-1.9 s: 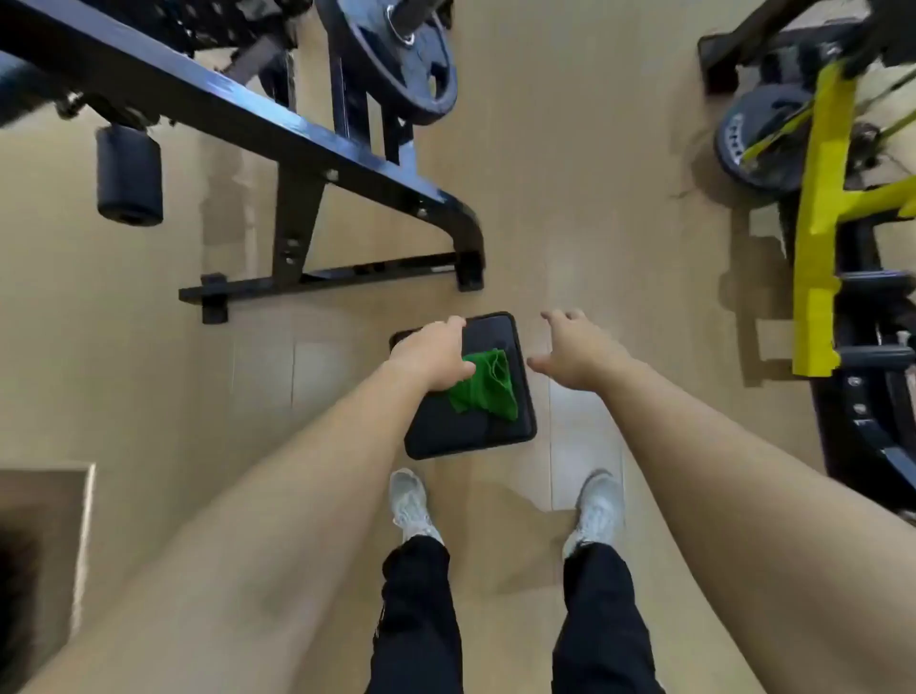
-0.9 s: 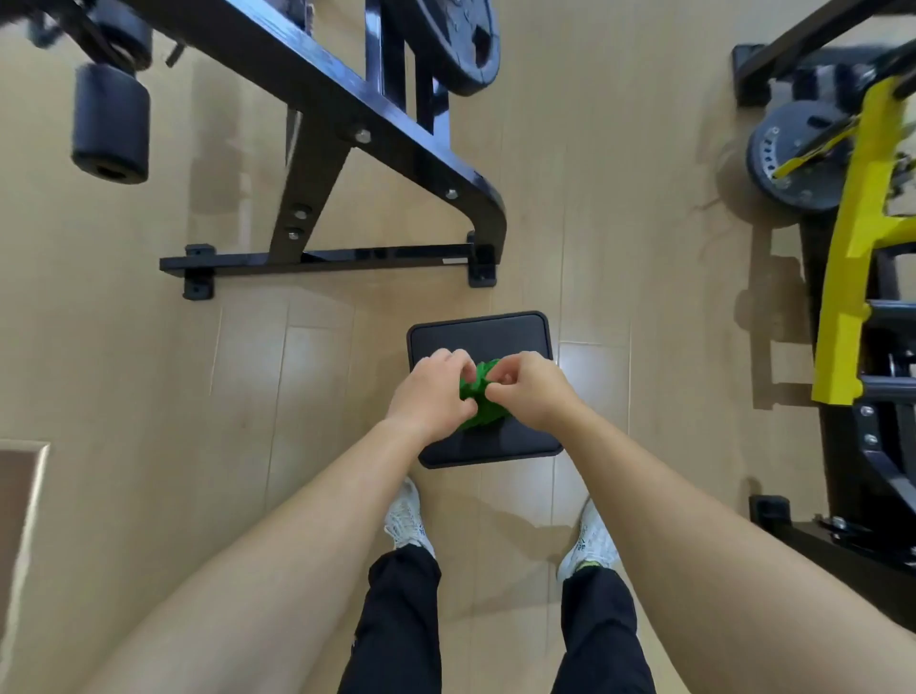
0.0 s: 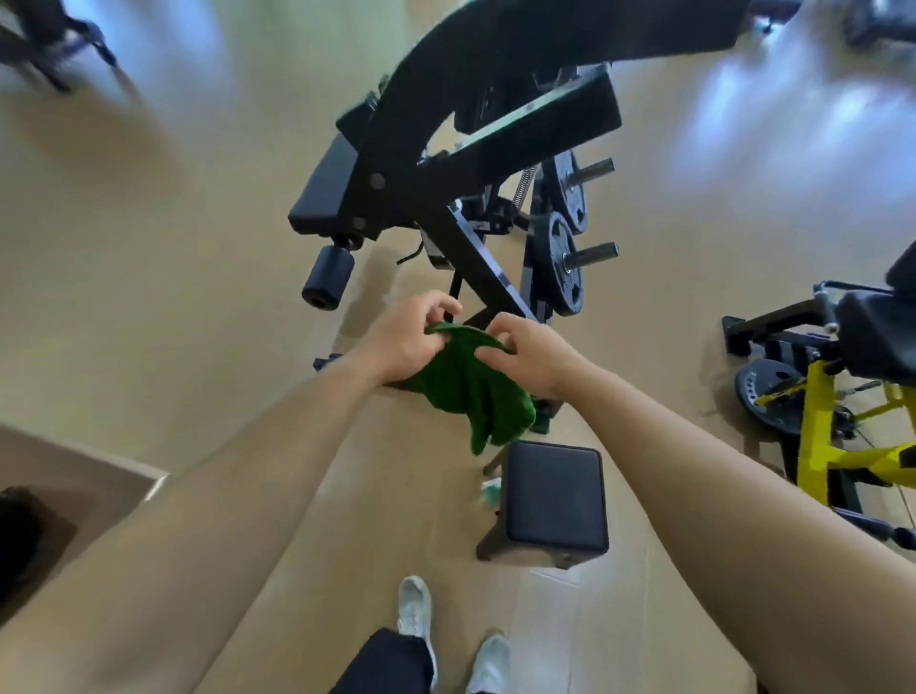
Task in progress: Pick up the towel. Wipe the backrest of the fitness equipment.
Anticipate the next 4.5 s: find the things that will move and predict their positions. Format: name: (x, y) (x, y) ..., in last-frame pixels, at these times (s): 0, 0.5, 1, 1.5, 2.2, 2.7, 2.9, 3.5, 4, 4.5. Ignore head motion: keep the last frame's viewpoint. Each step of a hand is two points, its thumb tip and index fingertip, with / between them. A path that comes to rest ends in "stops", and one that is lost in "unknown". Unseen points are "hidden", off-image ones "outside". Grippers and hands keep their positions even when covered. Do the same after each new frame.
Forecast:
green towel: (474, 384) (238, 260) (59, 103) (164, 26) outside outside outside outside outside outside
left hand: (451, 333)/(461, 315) (177, 215)/(194, 210) outside/(45, 76) outside/(134, 8) outside outside outside outside outside outside
right hand: (476, 352)/(480, 346) (297, 229)/(301, 247) (132, 53)/(135, 81) outside/(223, 29) (251, 28)/(275, 22) outside outside outside outside outside

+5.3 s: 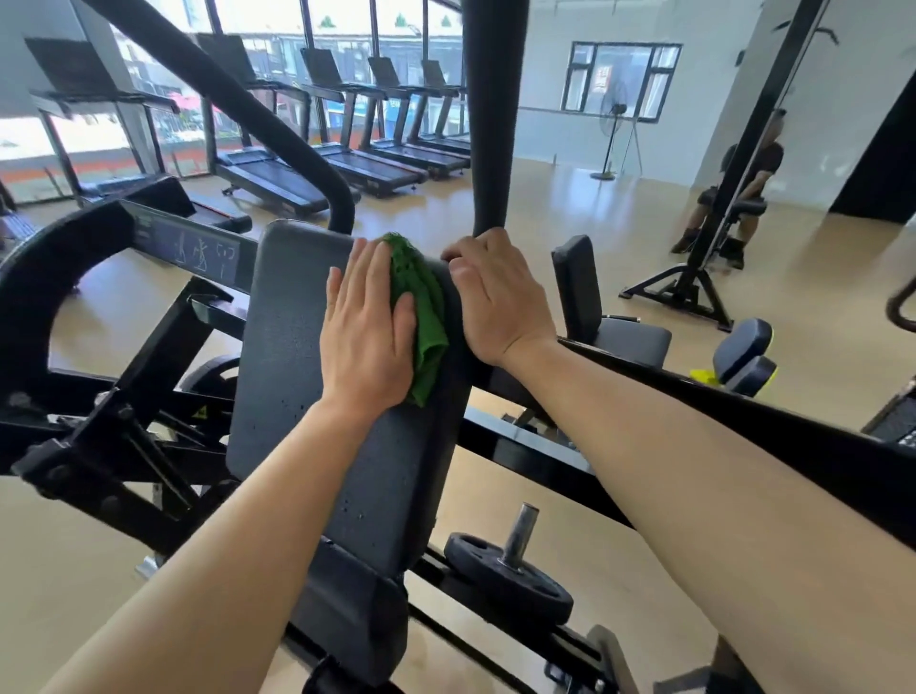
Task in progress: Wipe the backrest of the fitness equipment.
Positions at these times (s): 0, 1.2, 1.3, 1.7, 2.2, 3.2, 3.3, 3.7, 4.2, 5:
green towel: (412, 315) (389, 299) (447, 343) (369, 282) (318, 345) (386, 479) (315, 453) (370, 510) (259, 444) (349, 551)
left hand: (397, 294)/(378, 246) (368, 280)/(324, 241) (429, 327)/(387, 272) (348, 258)/(302, 228) (290, 338)/(256, 318) (361, 466)/(317, 425) (292, 447)/(265, 425) (335, 505)/(285, 497) (216, 446)/(215, 457) (325, 549)/(329, 546)
right hand: (462, 259)/(448, 265) (454, 258)/(455, 267) (454, 257)/(454, 265) (453, 258)/(453, 267) (441, 278)/(432, 259) (362, 338)/(384, 322) (362, 334)/(385, 318) (358, 339)/(383, 313) (354, 339)/(380, 313) (351, 341)/(386, 314)

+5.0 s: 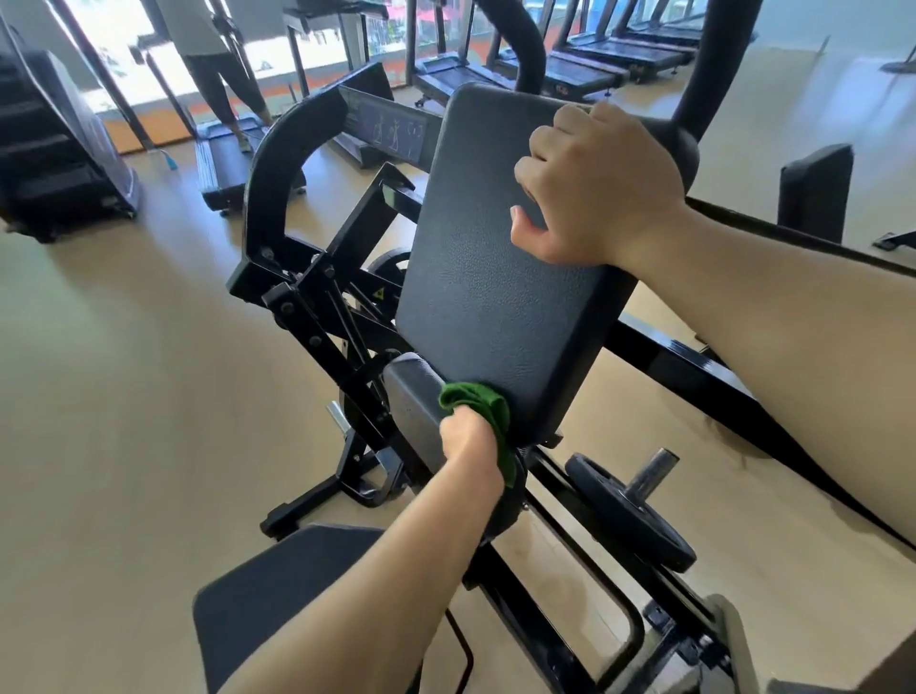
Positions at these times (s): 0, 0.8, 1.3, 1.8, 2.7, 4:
green towel: (482, 418) (403, 316) (446, 144) (467, 78) (656, 104) (607, 283)
left hand: (463, 408)/(466, 410) (398, 306)/(408, 301) (427, 120)/(439, 99) (459, 75)/(461, 81) (666, 110)/(678, 91) (563, 349)/(584, 304)
right hand: (520, 203)/(560, 181) (564, 154)/(590, 126) (562, 156)/(589, 129) (573, 150)/(584, 92) (732, 117)/(731, 62) (592, 330)/(632, 283)

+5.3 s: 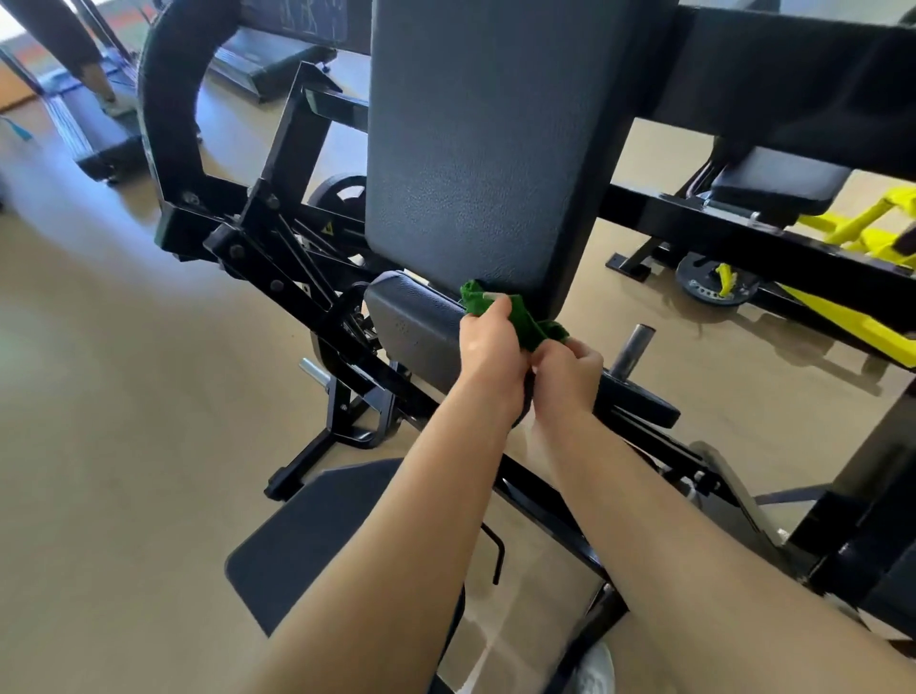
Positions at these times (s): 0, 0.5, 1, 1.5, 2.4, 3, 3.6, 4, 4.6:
green towel: (515, 318) (488, 322) (387, 272) (472, 330) (379, 280) (401, 291) (424, 303) (389, 335) (372, 314)
left hand: (505, 305)/(507, 309) (465, 319)/(459, 305) (371, 268)/(372, 258) (448, 343)/(447, 326) (412, 282)/(387, 270) (423, 302)/(403, 276) (432, 325)/(399, 284) (399, 331)/(419, 347) (378, 309)/(391, 326)
right hand: (535, 359)/(554, 338) (492, 372)/(511, 332) (462, 359)/(462, 337) (484, 365)/(472, 348) (491, 371)/(472, 360) (537, 367)/(516, 354) (544, 366)/(525, 355) (544, 382)/(531, 367) (532, 388)/(518, 383)

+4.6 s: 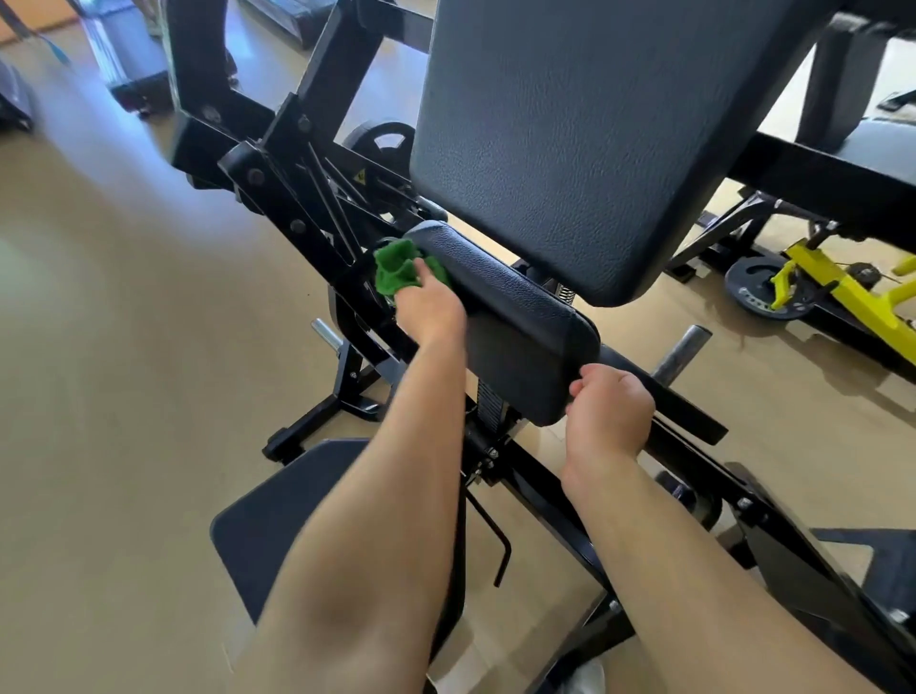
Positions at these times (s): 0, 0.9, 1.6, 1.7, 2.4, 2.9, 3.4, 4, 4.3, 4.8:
green towel: (405, 269) (408, 315) (497, 397) (465, 358) (418, 227) (401, 256) (399, 289) (425, 357) (463, 377) (512, 426)
left hand: (414, 262)/(425, 286) (395, 291)/(403, 307) (491, 397)/(499, 409) (459, 348)/(464, 357) (422, 233)/(421, 209) (410, 263)/(420, 265) (403, 275)/(421, 282) (451, 363)/(459, 352) (466, 372)/(481, 373) (504, 423)/(501, 434)
right hand: (595, 380)/(577, 371) (475, 414)/(459, 411) (502, 423)/(490, 413) (475, 400)/(459, 386) (441, 278)/(444, 263) (433, 270)/(424, 254) (433, 268)/(426, 240) (424, 338)/(423, 301) (491, 434)/(486, 434) (517, 437)/(517, 425)

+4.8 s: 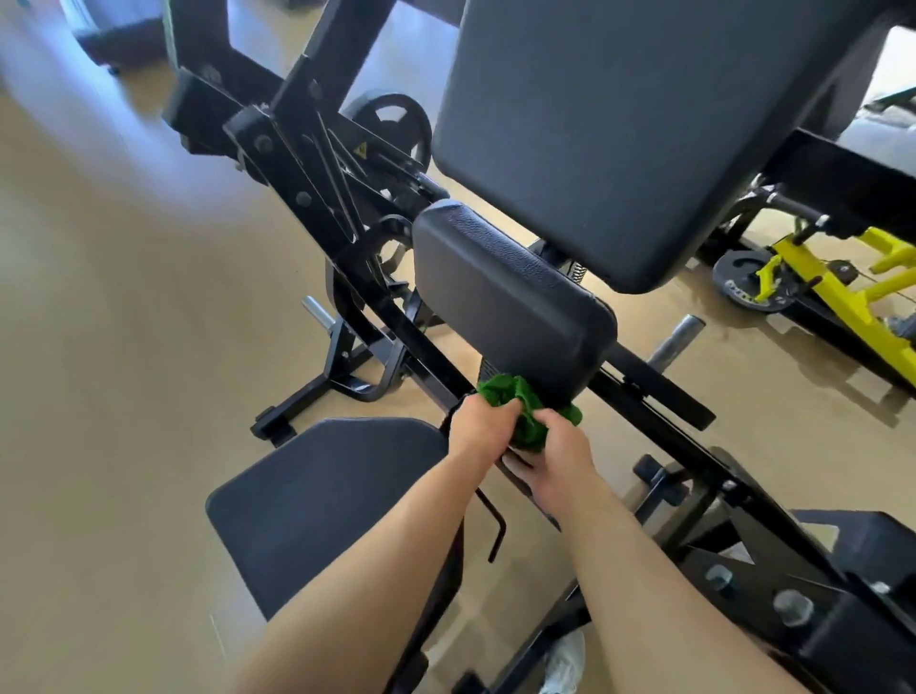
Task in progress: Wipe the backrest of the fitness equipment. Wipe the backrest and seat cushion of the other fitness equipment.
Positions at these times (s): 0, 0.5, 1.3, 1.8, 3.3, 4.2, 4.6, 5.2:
green towel: (525, 408) (574, 400) (599, 327) (436, 200) (501, 529) outside outside outside
left hand: (518, 404)/(514, 416) (537, 414)/(557, 389) (544, 367)/(564, 365) (383, 264)/(410, 258) (446, 444)/(462, 442) outside outside outside
right hand: (531, 419)/(529, 407) (569, 414)/(601, 374) (553, 338)/(570, 294) (400, 234)/(404, 237) (499, 485)/(482, 477) outside outside outside

